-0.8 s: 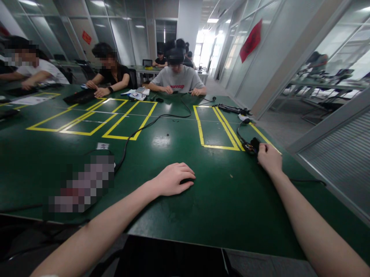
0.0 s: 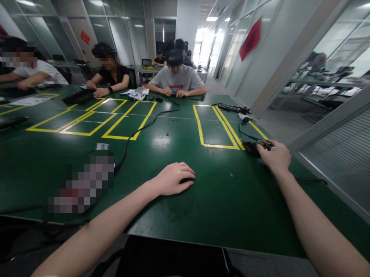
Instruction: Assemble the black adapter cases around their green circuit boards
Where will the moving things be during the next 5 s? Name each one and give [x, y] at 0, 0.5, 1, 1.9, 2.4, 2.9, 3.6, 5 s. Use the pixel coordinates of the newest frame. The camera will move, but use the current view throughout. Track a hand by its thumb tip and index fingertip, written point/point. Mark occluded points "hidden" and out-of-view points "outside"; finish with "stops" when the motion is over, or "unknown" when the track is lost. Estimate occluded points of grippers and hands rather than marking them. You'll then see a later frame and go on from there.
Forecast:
green circuit board with power cord: hidden hidden [192, 187] [192, 178] [194, 179] [195, 180] [192, 176] [190, 169]
left hand: [192, 183]/[195, 182] [193, 180]/[195, 179] [196, 198]/[190, 182] [194, 197]/[195, 174] [191, 181]/[191, 177] [190, 181]/[191, 177] [187, 179]/[182, 177] [177, 169]/[180, 169]

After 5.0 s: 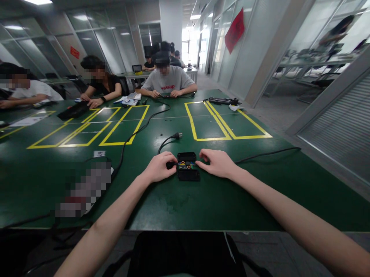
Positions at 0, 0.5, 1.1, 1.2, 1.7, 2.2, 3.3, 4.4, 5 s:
black adapter case bottom half: [188, 175] [188, 175] [188, 175] [188, 175] [188, 175] [188, 175] [188, 175] [188, 175] [187, 166]
left hand: [174, 167]/[176, 166] [175, 173]/[175, 173] [176, 173]/[177, 173] [176, 172]/[178, 173] [180, 169]/[177, 174] [178, 165]/[181, 166] [178, 160]/[180, 157] [180, 162]/[181, 161] [179, 165]/[182, 166]
right hand: [196, 162]/[200, 161] [200, 169]/[204, 172] [200, 168]/[202, 170] [201, 168]/[202, 170] [199, 163]/[205, 170] [199, 166]/[206, 171] [196, 162]/[194, 156] [200, 166]/[196, 162] [198, 176]/[191, 167]

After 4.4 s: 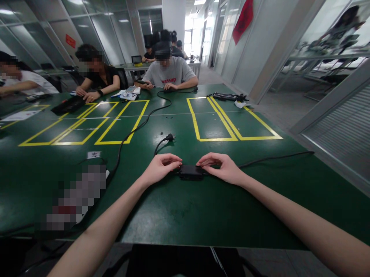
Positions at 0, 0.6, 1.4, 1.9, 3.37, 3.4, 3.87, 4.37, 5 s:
black adapter case top half: [191, 170] [191, 172] [193, 170] [192, 170] [194, 171] [197, 172] [200, 154] [256, 124] [251, 131]
black adapter case bottom half: [191, 177] [191, 177] [193, 176] [192, 175] [194, 175] [197, 176] [200, 159] [254, 128] [243, 135]
left hand: [182, 164]/[182, 163] [180, 168]/[184, 168] [189, 177]/[189, 168] [189, 178]/[189, 170] [191, 176]/[192, 169] [191, 177]/[192, 169] [189, 172]/[195, 155] [191, 180]/[194, 173] [190, 179]/[194, 173]
right hand: [204, 169]/[198, 166] [201, 180]/[193, 171] [200, 179]/[193, 170] [196, 177]/[193, 170] [196, 178]/[192, 170] [196, 179]/[193, 170] [203, 159]/[207, 157] [252, 126]/[260, 130] [249, 133]/[254, 129]

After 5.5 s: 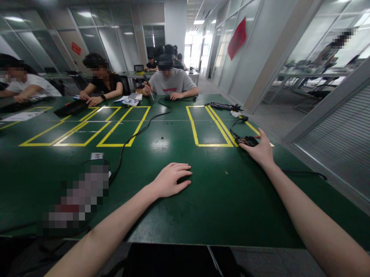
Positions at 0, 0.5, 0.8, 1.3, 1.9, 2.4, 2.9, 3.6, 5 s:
green circuit board with power cord: [246, 142] [234, 144] [227, 145] [192, 188] [192, 179] [192, 182] [190, 175] [192, 172] [190, 172]
black adapter case top half: [251, 140] [237, 143] [229, 145] [215, 153] [191, 165] [187, 165] [189, 162] stops
black adapter case bottom half: [239, 142] [227, 147] [220, 151] [193, 182] stops
left hand: [190, 182]/[193, 176] [190, 182]/[193, 176] [190, 182]/[193, 177] [196, 198]/[186, 187] [191, 190]/[193, 172] [182, 181]/[182, 178] [183, 174]/[184, 174] [184, 173]/[186, 173] [181, 163]/[173, 175]

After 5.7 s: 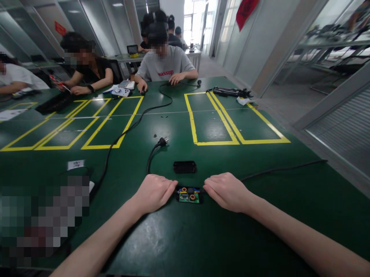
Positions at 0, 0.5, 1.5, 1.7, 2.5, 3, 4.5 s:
green circuit board with power cord: [189, 195] [189, 191] [188, 186] [188, 186] [188, 186] [188, 186] hidden
black adapter case top half: [185, 166] [185, 166] [185, 166] [185, 166] [185, 166] [187, 172] [188, 185]
black adapter case bottom half: [190, 200] [190, 200] [190, 200] [190, 200] [190, 200] [190, 200] [187, 192]
left hand: [177, 183]/[168, 194] [178, 182]/[171, 191] [178, 179]/[170, 188] [177, 178]/[171, 187] [175, 173]/[173, 178] [184, 194]/[184, 159] [186, 192]/[186, 183]
right hand: [202, 186]/[209, 195] [203, 187]/[211, 195] [201, 182]/[202, 190] [200, 179]/[203, 188] [198, 180]/[203, 185] [200, 176]/[193, 166] [198, 196]/[190, 185]

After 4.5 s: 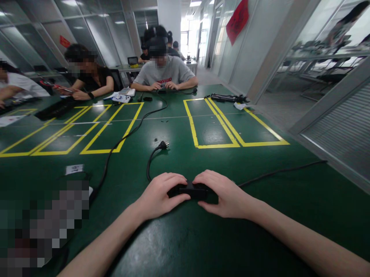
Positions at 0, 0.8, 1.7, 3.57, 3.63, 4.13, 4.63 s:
black adapter case top half: [191, 189] [192, 189] [194, 190] [249, 129] [263, 123] [267, 131] [270, 138]
black adapter case bottom half: [191, 196] [192, 195] [194, 197] [247, 135] [261, 130] [261, 137] [262, 142]
right hand: [202, 201]/[193, 189] [195, 199]/[190, 187] [196, 199]/[190, 185] [245, 133]/[251, 134] [256, 130]/[264, 130] unknown

